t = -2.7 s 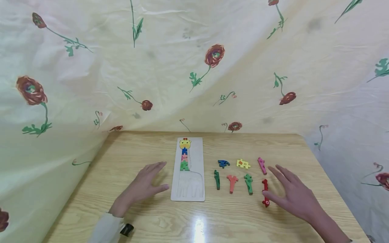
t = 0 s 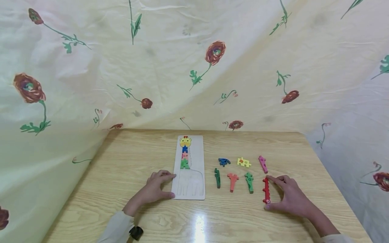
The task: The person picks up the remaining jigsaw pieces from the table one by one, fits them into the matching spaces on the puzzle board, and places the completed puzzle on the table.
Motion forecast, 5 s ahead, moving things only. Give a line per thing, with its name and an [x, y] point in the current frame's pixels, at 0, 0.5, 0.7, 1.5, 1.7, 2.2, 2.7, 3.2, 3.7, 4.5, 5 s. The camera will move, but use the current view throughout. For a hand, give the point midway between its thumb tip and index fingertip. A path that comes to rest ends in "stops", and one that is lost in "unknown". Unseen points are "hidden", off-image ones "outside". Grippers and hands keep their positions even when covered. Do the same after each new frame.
long red puzzle piece: [267, 191] [267, 191] [268, 191] [265, 178] [262, 173] [247, 164] [232, 159] [217, 155] [204, 152] [193, 153] [191, 154]
right hand: [272, 190] [271, 191] [272, 191] [270, 178] [266, 173] [252, 165] [237, 159] [222, 155] [209, 152] [197, 154] [195, 154]

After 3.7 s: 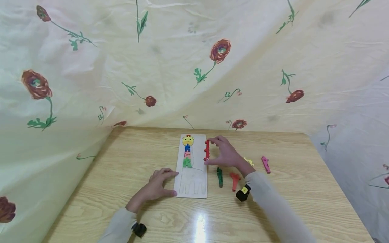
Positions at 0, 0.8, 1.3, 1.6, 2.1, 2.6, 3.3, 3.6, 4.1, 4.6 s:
long red puzzle piece: [207, 151] [196, 152] [194, 152] [194, 152] [193, 153] [192, 154] stops
right hand: [212, 151] [200, 153] [198, 153] [198, 153] [197, 153] [196, 154] [196, 154] [196, 154] [199, 151] [214, 148]

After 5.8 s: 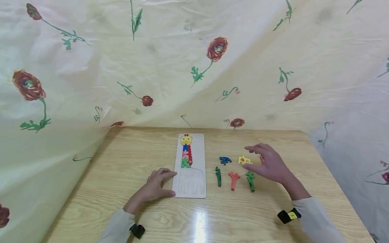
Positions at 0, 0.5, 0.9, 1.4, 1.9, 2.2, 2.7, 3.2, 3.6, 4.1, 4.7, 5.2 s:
yellow spotted puzzle piece: [245, 161] [245, 161] [245, 161] [245, 161] [245, 161] [245, 161] [245, 161] [245, 159] [244, 157] [235, 157] [221, 157] [207, 157]
right hand: [251, 158] [257, 159] [256, 160] [255, 163] [254, 164] [254, 164] [254, 164] [255, 162] [253, 160] [245, 159] [230, 160] [216, 159]

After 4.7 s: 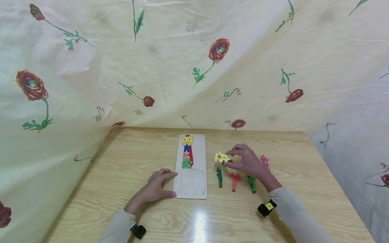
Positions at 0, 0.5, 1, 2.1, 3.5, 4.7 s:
yellow spotted puzzle piece: [222, 158] [208, 158] [197, 161] [188, 169] stops
right hand: [231, 161] [217, 160] [206, 164] [197, 170] [196, 171] [212, 164]

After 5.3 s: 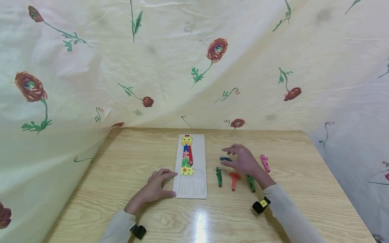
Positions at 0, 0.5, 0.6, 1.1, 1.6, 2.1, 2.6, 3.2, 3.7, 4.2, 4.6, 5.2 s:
curved blue puzzle piece: [226, 159] [226, 159] [226, 159] [226, 159] [226, 160] [225, 160] [225, 160] [225, 158] [222, 159] [210, 163] [204, 165] [199, 168]
right hand: [228, 157] [235, 158] [235, 158] [234, 161] [233, 161] [233, 162] [233, 163] [233, 160] [229, 161] [218, 165] [211, 168] [206, 170]

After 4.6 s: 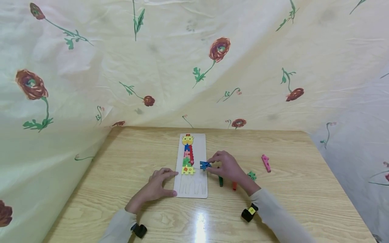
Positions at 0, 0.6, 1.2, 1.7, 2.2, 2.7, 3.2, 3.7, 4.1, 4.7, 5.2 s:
curved blue puzzle piece: [205, 165] [200, 168] [199, 170] stops
right hand: [212, 168] [207, 170] [206, 172] [205, 173] [205, 173] [206, 172] [214, 169] [225, 166] [242, 162] [261, 155] [274, 153]

